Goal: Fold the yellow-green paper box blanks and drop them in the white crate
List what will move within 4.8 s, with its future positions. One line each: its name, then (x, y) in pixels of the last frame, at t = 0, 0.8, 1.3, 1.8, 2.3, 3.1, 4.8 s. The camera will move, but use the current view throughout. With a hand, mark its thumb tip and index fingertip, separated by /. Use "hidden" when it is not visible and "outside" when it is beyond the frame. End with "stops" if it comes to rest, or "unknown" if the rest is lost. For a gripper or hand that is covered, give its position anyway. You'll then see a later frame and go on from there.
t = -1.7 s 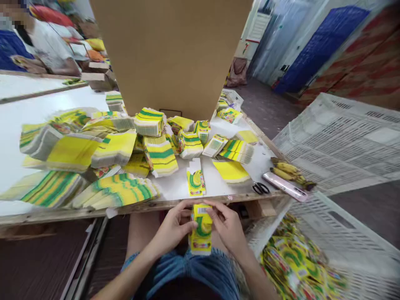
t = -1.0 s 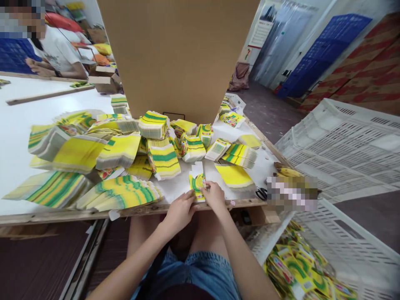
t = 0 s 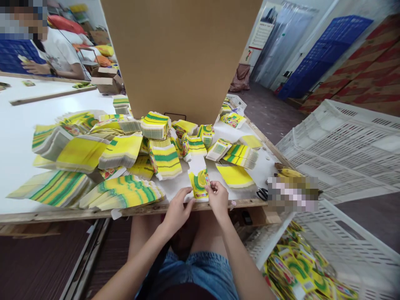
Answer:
yellow-green paper box blank: (199, 181) (204, 210) (207, 216) (209, 239) (205, 229) (283, 281) hidden
yellow-green paper box blank: hidden hidden hidden (208, 185) (208, 185) (208, 185) (203, 217)
left hand: (194, 200)/(196, 191) (203, 215)/(211, 204) (205, 208)/(208, 208) (209, 239)/(205, 221) (207, 229)/(209, 207) (204, 209)/(206, 198) (200, 217)/(195, 196)
right hand: (207, 185)/(206, 186) (210, 212)/(208, 209) (210, 219)/(209, 223) (218, 224)/(213, 220) (216, 216)/(210, 208) (252, 214)/(253, 212) (209, 217)/(209, 201)

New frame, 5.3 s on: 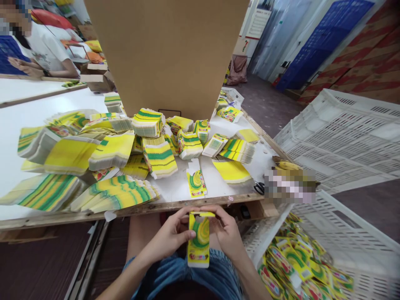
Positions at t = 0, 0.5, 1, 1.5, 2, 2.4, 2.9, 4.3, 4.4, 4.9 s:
yellow-green paper box blank: (199, 239) (198, 230) (242, 235) hidden hidden hidden hidden hidden hidden hidden
small stack of yellow-green box blanks: (196, 181) (196, 181) (196, 181) (196, 181) (196, 181) (192, 183) (192, 181) (163, 172) (158, 171) (202, 257)
left hand: (198, 234)/(200, 207) (198, 228)/(201, 205) (212, 228)/(211, 204) (195, 222)/(199, 211) (191, 215)/(194, 206) (191, 214)/(194, 205) (189, 210)/(191, 202) (168, 183)/(166, 175) (163, 182)/(158, 176) (186, 251)/(195, 235)
right hand: (210, 214)/(202, 208) (201, 219)/(199, 205) (246, 216)/(240, 210) (197, 187)/(204, 182) (198, 188)/(205, 183) (199, 185)/(203, 184) (201, 186)/(204, 182) (205, 197)/(209, 210) (205, 199)/(211, 212) (235, 190)/(232, 201)

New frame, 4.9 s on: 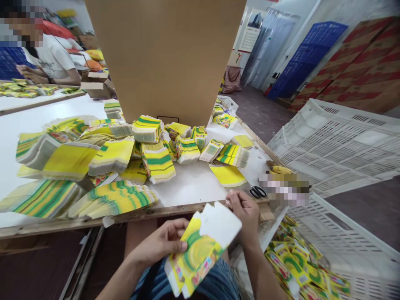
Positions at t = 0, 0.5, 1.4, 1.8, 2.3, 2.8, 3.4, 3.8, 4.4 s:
small stack of yellow-green box blanks: (201, 248) (183, 199) (193, 187) (189, 191) stops
yellow-green paper box blank: hidden hidden (202, 187) (205, 191) (200, 218) (197, 219) (200, 227) (201, 235) (200, 229)
left hand: (185, 252)/(194, 238) (177, 201)/(177, 202) (190, 184)/(190, 189) (189, 187)/(186, 181) (197, 212)/(205, 201) (196, 207)/(200, 207) (197, 227)/(196, 205) (200, 239)/(196, 207) (197, 233)/(203, 210)

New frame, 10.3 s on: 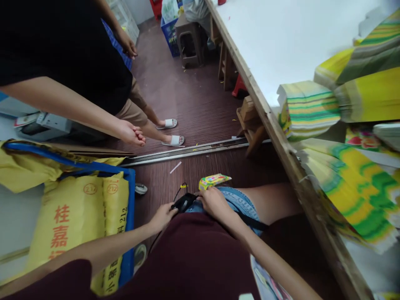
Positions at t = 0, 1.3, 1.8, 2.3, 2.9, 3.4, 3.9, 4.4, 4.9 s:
yellow-green paper box blank: (214, 181) (231, 197) (230, 197) (230, 194) (226, 194) (225, 194) (227, 195) (309, 248) (330, 279)
white power bank: hidden hidden hidden (184, 211) (167, 150) (140, 140) (120, 115) (120, 115) hidden
right hand: (200, 198)/(202, 201) (212, 216)/(214, 225) (211, 215)/(212, 222) (208, 214)/(210, 219) (208, 213)/(208, 216) (207, 213)/(207, 215) (207, 214)/(206, 215) (296, 263)/(277, 271) outside

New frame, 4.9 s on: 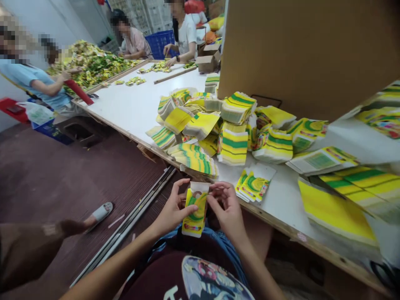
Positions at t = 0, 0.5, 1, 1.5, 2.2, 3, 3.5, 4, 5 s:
yellow-green paper box blank: (196, 210) (212, 221) (213, 225) (215, 226) (217, 222) hidden hidden hidden hidden
yellow-green paper box blank: (257, 185) (257, 185) (257, 185) (257, 185) (257, 185) (257, 185) (262, 180) (231, 195) (220, 209)
left hand: (198, 206)/(191, 184) (210, 213)/(213, 197) (212, 218)/(218, 205) (214, 219)/(220, 203) (216, 214)/(219, 200) (222, 193)/(225, 190) (212, 193)/(215, 191) (222, 188)/(228, 183) (224, 198)/(235, 208)
right hand: (210, 194)/(215, 186) (223, 206)/(222, 201) (222, 217)/(221, 204) (226, 213)/(223, 204) (223, 210)/(222, 201) (308, 258)/(310, 252) (265, 189)/(273, 186) (239, 202)/(243, 200) (239, 201)/(240, 199)

